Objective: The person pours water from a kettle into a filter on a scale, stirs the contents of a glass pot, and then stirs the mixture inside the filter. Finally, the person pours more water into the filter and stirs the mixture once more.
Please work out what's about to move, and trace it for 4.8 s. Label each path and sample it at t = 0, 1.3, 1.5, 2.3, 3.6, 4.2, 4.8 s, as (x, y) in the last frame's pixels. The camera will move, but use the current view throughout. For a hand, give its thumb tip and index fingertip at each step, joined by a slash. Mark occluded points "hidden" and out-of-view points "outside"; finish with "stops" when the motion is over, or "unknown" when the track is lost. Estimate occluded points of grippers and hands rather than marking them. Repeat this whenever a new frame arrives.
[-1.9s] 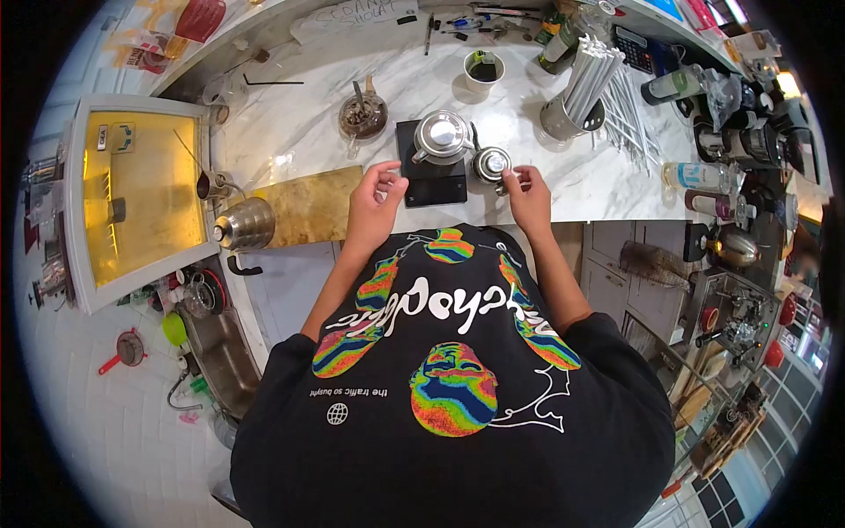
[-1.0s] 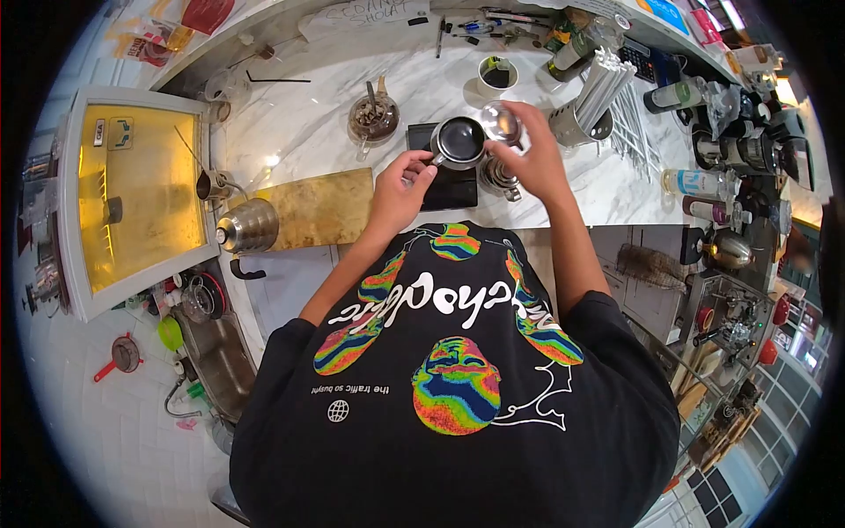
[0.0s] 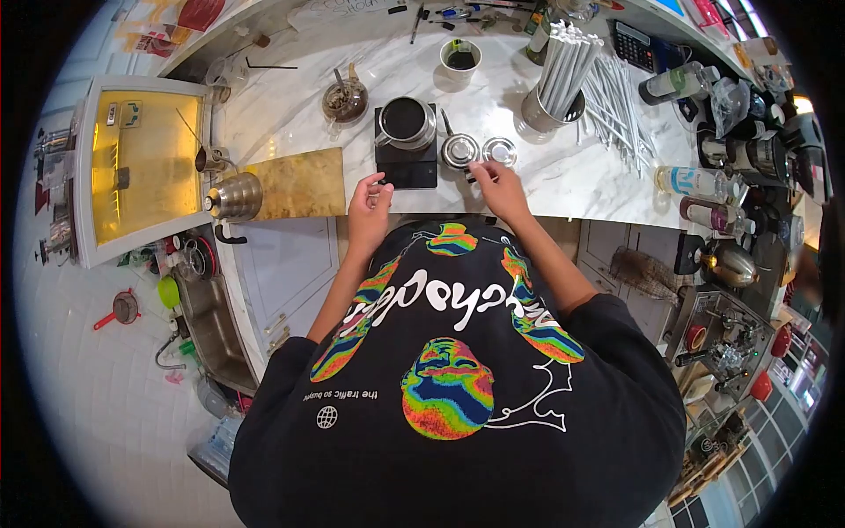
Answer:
small steel gooseneck kettle: (461, 152) (459, 157) (459, 157) (487, 143) (454, 134) (452, 130) (456, 126)
left hand: (391, 184)/(384, 172) (398, 201)/(395, 195) (396, 201)/(393, 195) (363, 161)/(361, 154) (377, 146)/(373, 136) stops
right hand: (471, 164)/(476, 167) (469, 163)/(464, 179) (471, 165)/(467, 186) (503, 145)/(507, 172) (456, 134)/(485, 152) (456, 130)/(484, 152) (460, 126)/(488, 149)

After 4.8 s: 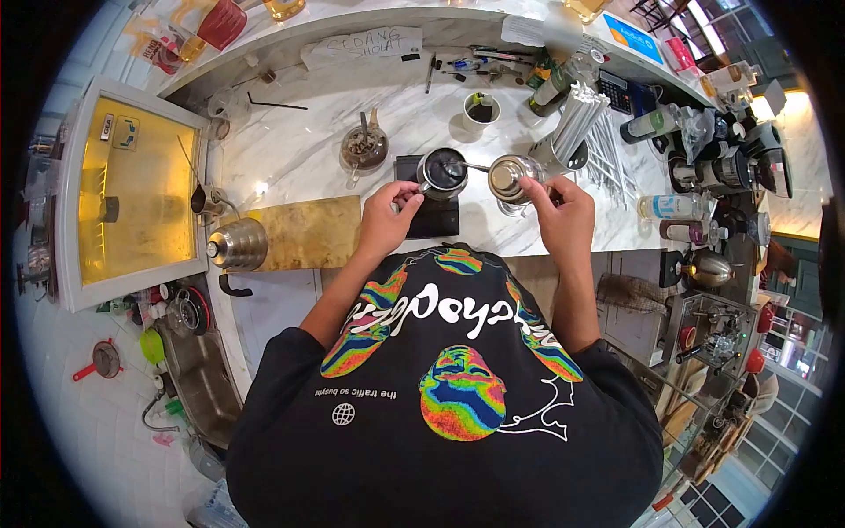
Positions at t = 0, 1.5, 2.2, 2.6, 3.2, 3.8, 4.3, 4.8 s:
small steel gooseneck kettle: (512, 178) (480, 152) stops
glass pot of coffee grounds: (364, 148) (364, 148) (361, 140) (406, 162) (453, 203) (473, 245) (499, 272) (488, 279)
metal spoon: (364, 127) (364, 127) (356, 118) (391, 149) (519, 279) (576, 318) (586, 333) (566, 331)
left hand: (420, 195)/(416, 186) (360, 173)/(357, 179) (344, 164)/(349, 177) (369, 207)/(367, 232) (430, 271)/(410, 290) (477, 314)/(472, 317) (506, 330)/(498, 327) (501, 334)/(487, 338)
right hand: (523, 179)/(541, 199) (495, 160)/(486, 171) (527, 140)/(539, 127) (444, 216)/(465, 155) (503, 290)/(517, 293) (584, 353)/(598, 346) (597, 357)/(607, 353) (583, 355)/(593, 352)

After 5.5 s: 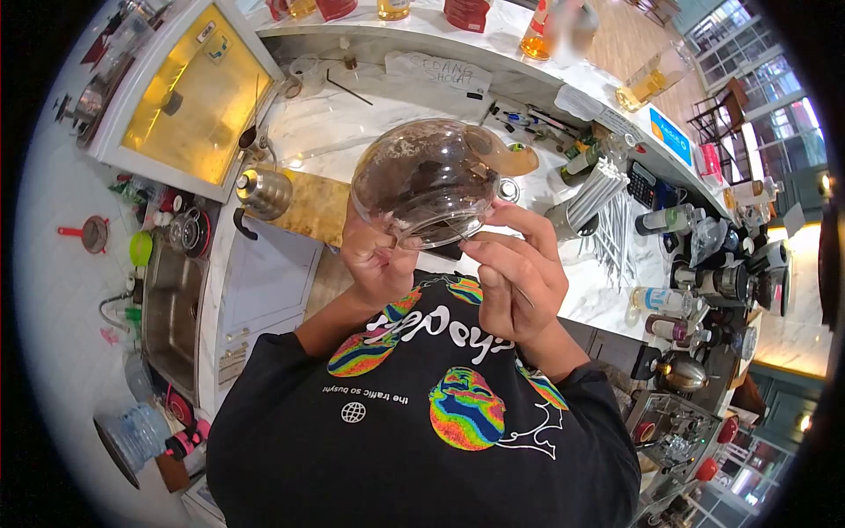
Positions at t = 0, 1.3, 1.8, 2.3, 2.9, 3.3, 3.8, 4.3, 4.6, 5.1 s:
glass pot of coffee grounds: (425, 181) (420, 155) (405, 152) (396, 170) (389, 183) (393, 183) (393, 177) (418, 177) (415, 172) (409, 164)
metal spoon: (457, 235) (486, 195) (499, 191) (398, 202) (388, 216) (391, 217) (392, 212) (432, 203) (444, 205) (483, 204)
left hand: (411, 234)/(390, 244) (399, 175)/(385, 190) (384, 173)/(370, 188) (371, 197)/(361, 205) (360, 211)/(349, 211) (364, 212)/(350, 210) (363, 205)/(357, 208) (388, 201)/(369, 206) (391, 195)/(374, 204) (384, 185)/(366, 198)
right hand: (470, 260)/(473, 246) (505, 207)/(498, 196) (499, 212)/(502, 198) (402, 223)/(399, 205) (389, 246)/(387, 224) (390, 246)/(389, 224) (401, 231)/(398, 219) (450, 204)/(436, 195) (465, 208)/(454, 199) (488, 210)/(489, 202)

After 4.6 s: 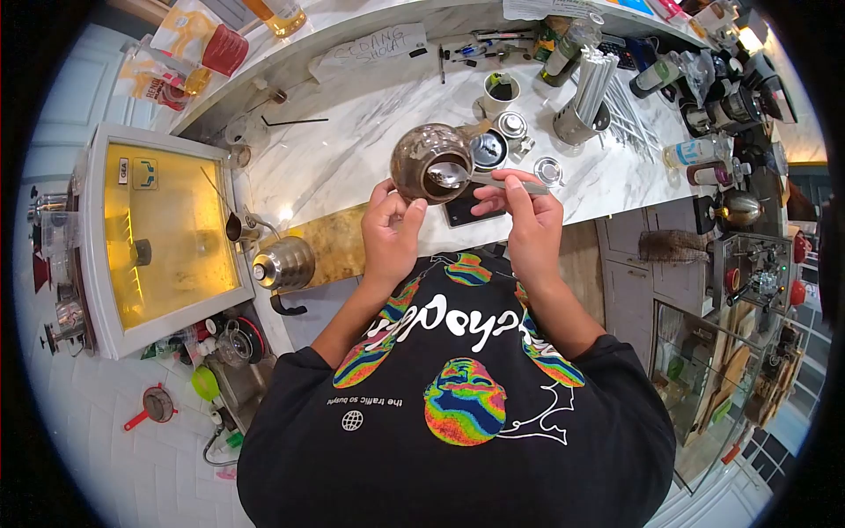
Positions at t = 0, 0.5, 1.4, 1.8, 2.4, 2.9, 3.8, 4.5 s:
glass pot of coffee grounds: (432, 164) (417, 158) (408, 182) (410, 182) (412, 181) (418, 164) (405, 152) (397, 169)
metal spoon: (483, 181) (510, 155) (438, 223) (442, 222) (443, 223) (450, 191) (505, 148) (424, 204)
left hand: (423, 200)/(411, 220) (406, 193)/(397, 217) (400, 230)/(398, 229) (404, 230)/(402, 227) (402, 230)/(399, 234) (413, 209)/(402, 223) (400, 187)/(391, 208) (392, 209)/(395, 210)
right hand: (511, 175)/(491, 171) (521, 159)/(516, 150) (458, 237)/(451, 226) (464, 240)/(454, 225) (463, 237)/(455, 223) (469, 185)/(449, 181) (526, 147)/(521, 138) (449, 217)/(440, 206)

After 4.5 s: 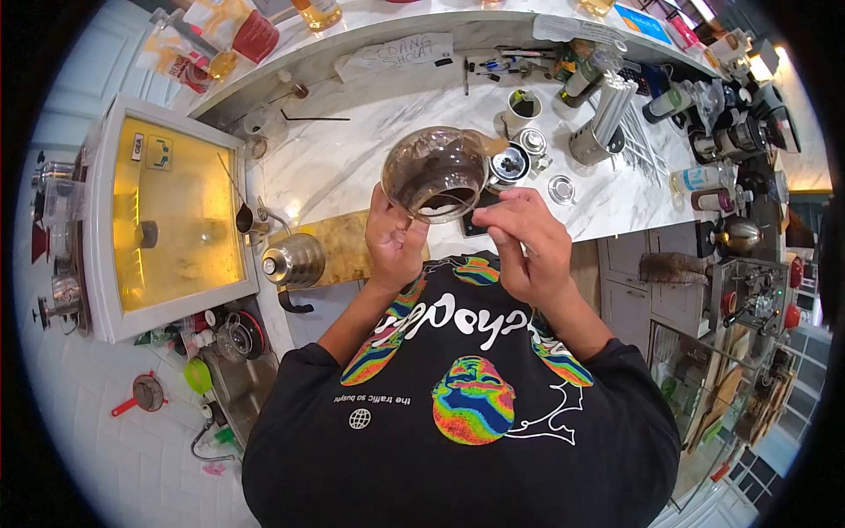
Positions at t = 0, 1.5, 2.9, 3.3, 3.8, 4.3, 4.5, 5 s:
glass pot of coffee grounds: (434, 173) (499, 172) (496, 163) (493, 167) (501, 156) (476, 141) (465, 143) (481, 148)
metal spoon: (467, 209) (550, 182) (555, 174) (549, 181) (555, 168) (560, 141) (563, 139) (567, 149)
left hand: (427, 212)/(428, 214) (498, 214)/(487, 228) (503, 200)/(496, 214) (500, 207)/(493, 219) (505, 194)/(495, 213) (480, 177)/(475, 198) (469, 176)/(467, 197) (482, 186)/(480, 205)
right hand: (488, 223)/(484, 212) (565, 175)/(543, 174) (580, 186)/(571, 179) (570, 190)/(564, 185) (568, 164)/(551, 162) (586, 136)/(565, 134) (581, 140)/(566, 136) (602, 159)/(584, 148)

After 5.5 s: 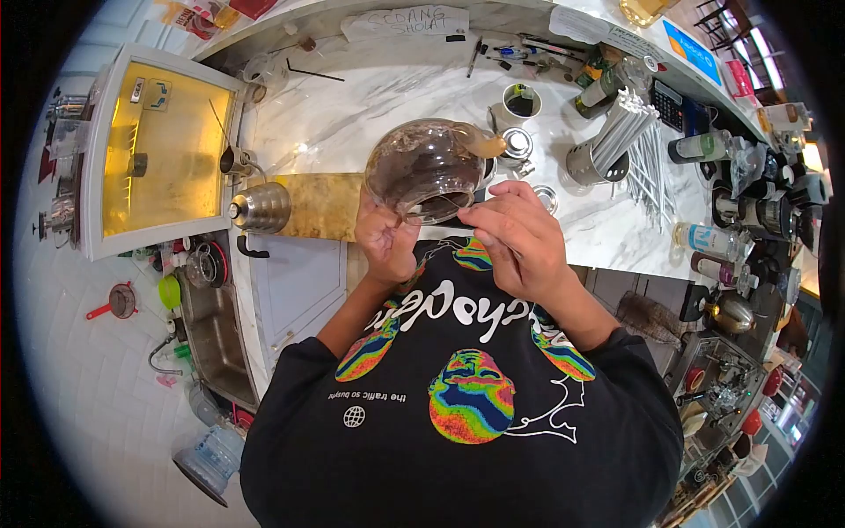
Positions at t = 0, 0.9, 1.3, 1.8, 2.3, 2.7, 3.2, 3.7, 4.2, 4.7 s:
glass pot of coffee grounds: (425, 170) (441, 151) (398, 138) (403, 142) (415, 160) (413, 163) (415, 164) (421, 142) (394, 142) (402, 150)
metal spoon: (454, 205) (486, 173) (522, 153) (529, 148) (451, 204) (450, 207) (450, 207) (474, 167) (494, 164) (483, 186)
left hand: (412, 216)/(399, 226) (431, 193)/(418, 212) (394, 176)/(392, 198) (394, 181)/(390, 204) (390, 215)/(397, 206) (389, 216)/(394, 203) (391, 211)/(399, 213) (415, 186)/(407, 206) (388, 173)/(392, 197) (393, 198)/(395, 217)
right hand: (474, 231)/(466, 212) (517, 168)/(488, 164) (554, 157)/(530, 146) (544, 177)/(540, 153) (474, 232)/(464, 213) (470, 232)/(462, 215) (475, 232)/(464, 216) (510, 164)/(485, 156) (509, 175)/(502, 161) (516, 216)/(510, 202)

